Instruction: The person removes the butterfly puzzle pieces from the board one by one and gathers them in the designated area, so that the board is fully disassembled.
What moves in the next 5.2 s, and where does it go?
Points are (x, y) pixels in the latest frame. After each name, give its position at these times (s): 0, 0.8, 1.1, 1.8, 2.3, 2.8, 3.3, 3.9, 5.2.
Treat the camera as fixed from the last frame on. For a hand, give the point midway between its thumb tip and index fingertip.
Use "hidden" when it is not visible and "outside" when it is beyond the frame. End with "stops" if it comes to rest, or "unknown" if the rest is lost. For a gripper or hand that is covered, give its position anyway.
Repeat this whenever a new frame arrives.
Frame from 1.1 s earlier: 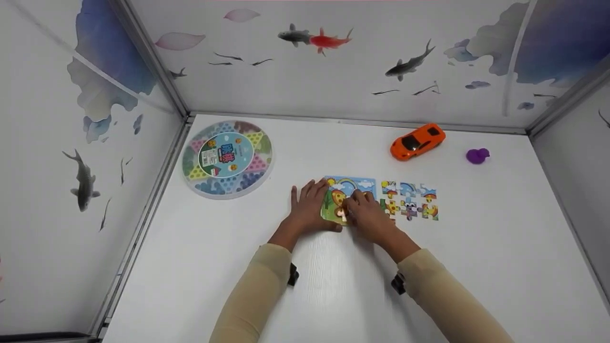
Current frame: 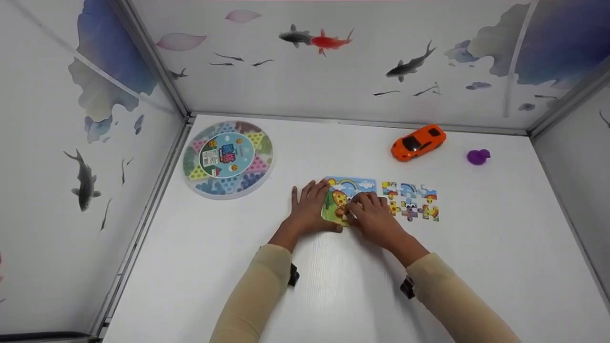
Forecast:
puzzle piece with purple butterfly tail: (350, 215) (374, 215) (387, 219) (410, 227) (409, 227) (409, 227) (409, 227) hidden (416, 227)
right hand: (350, 216) (375, 219) (388, 222) (409, 228) (409, 231) (409, 231) (408, 233) (376, 222) (362, 215)

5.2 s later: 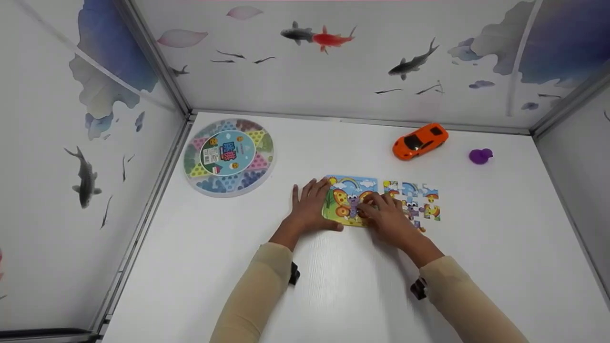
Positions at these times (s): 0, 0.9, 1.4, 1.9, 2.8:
corner puzzle piece with orange wing: (367, 217) (366, 216) (369, 214) (394, 218) (435, 231)
right hand: (363, 214) (361, 216) (365, 216) (389, 221) (431, 232)

